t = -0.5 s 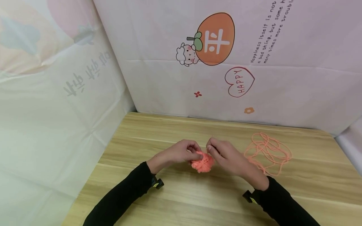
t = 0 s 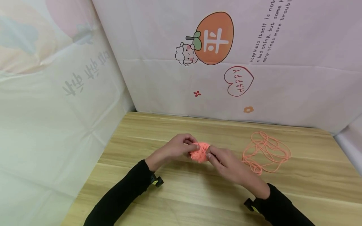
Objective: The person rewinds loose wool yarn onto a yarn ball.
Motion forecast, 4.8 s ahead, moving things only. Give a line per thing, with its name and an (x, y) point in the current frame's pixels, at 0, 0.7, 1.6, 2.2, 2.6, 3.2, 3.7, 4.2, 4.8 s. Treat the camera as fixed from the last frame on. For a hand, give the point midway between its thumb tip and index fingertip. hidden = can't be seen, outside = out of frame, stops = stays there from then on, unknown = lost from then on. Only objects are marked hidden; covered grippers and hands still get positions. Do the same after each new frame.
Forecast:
coral yarn ball: (200, 153) (202, 142) (208, 142) (205, 153) (203, 148) (200, 143) (204, 155) (203, 160) (201, 153)
left hand: (202, 147) (202, 138) (205, 143) (207, 152) (205, 148) (202, 142) (204, 151) (205, 156) (202, 150)
right hand: (211, 158) (211, 158) (209, 142) (206, 152) (211, 143) (215, 158) (211, 152) (212, 143) (208, 145)

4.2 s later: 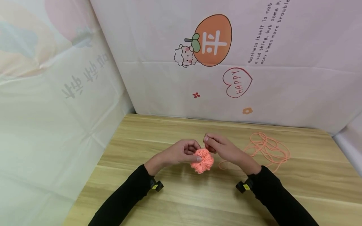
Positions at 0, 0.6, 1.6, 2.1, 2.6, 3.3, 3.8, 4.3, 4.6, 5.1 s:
coral yarn ball: (203, 161) (200, 154) (197, 138) (198, 141) (202, 152) (202, 163) (199, 160) (197, 149) (198, 144) (199, 141)
left hand: (204, 157) (202, 151) (197, 137) (199, 138) (203, 148) (203, 160) (201, 157) (198, 146) (198, 142) (199, 139)
right hand: (211, 144) (207, 146) (203, 159) (205, 160) (206, 151) (209, 147) (209, 149) (211, 157) (209, 162) (209, 163)

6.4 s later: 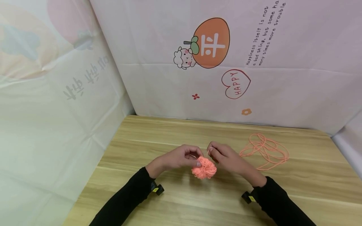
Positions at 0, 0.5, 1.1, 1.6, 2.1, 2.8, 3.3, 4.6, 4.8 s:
coral yarn ball: (204, 168) (202, 164) (201, 155) (200, 147) (200, 141) (205, 147) (208, 162) (201, 163) (201, 159)
left hand: (205, 164) (202, 161) (201, 153) (198, 145) (198, 140) (204, 145) (206, 158) (202, 159) (201, 156)
right hand: (213, 153) (216, 148) (216, 152) (211, 162) (206, 172) (208, 162) (211, 154) (215, 148) (214, 153)

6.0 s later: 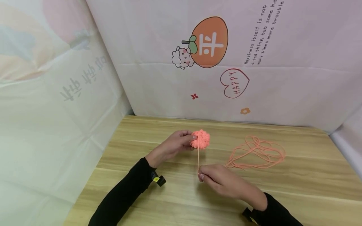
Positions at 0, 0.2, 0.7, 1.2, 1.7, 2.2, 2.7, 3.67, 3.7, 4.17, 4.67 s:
coral yarn ball: (200, 139) (202, 137) (209, 149) (208, 160) (206, 169) (204, 166) (200, 157) (198, 142) (198, 142) (206, 147) (209, 165)
loose coral yarn: (258, 153) (258, 153) (259, 152) (260, 152) (263, 152) (262, 153) (259, 155) (249, 161) stops
left hand: (200, 138) (201, 136) (208, 145) (206, 156) (205, 165) (204, 162) (200, 154) (197, 141) (197, 141) (204, 145) (208, 160)
right hand: (204, 178) (204, 176) (204, 158) (208, 156) (212, 143) (215, 142) (214, 152) (203, 178) (203, 178) (201, 175) (207, 165)

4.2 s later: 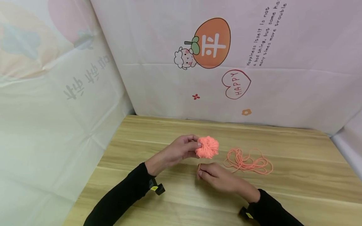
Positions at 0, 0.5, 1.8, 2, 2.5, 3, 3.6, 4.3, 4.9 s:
coral yarn ball: (207, 148) (210, 165) (203, 169) (203, 165) (202, 155) (204, 146) (208, 159) (205, 178) (203, 167)
loose coral yarn: (249, 162) (250, 162) (256, 162) (255, 162) (252, 162) (251, 162) (251, 161) (259, 161) (256, 162)
left hand: (205, 145) (209, 160) (204, 166) (203, 163) (202, 153) (202, 144) (207, 155) (205, 173) (203, 163)
right hand: (202, 175) (208, 165) (218, 153) (217, 158) (215, 172) (205, 177) (209, 161) (216, 148) (213, 160)

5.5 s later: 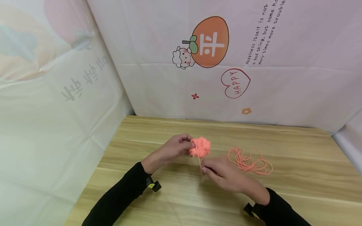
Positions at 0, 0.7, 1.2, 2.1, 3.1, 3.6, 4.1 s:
coral yarn ball: (200, 148) (206, 163) (205, 174) (200, 163) (201, 149) (202, 147) (206, 147)
left hand: (198, 146) (203, 160) (204, 170) (200, 160) (201, 146) (201, 145) (204, 147)
right hand: (206, 172) (210, 155) (212, 149) (214, 158) (211, 167) (211, 152) (211, 147)

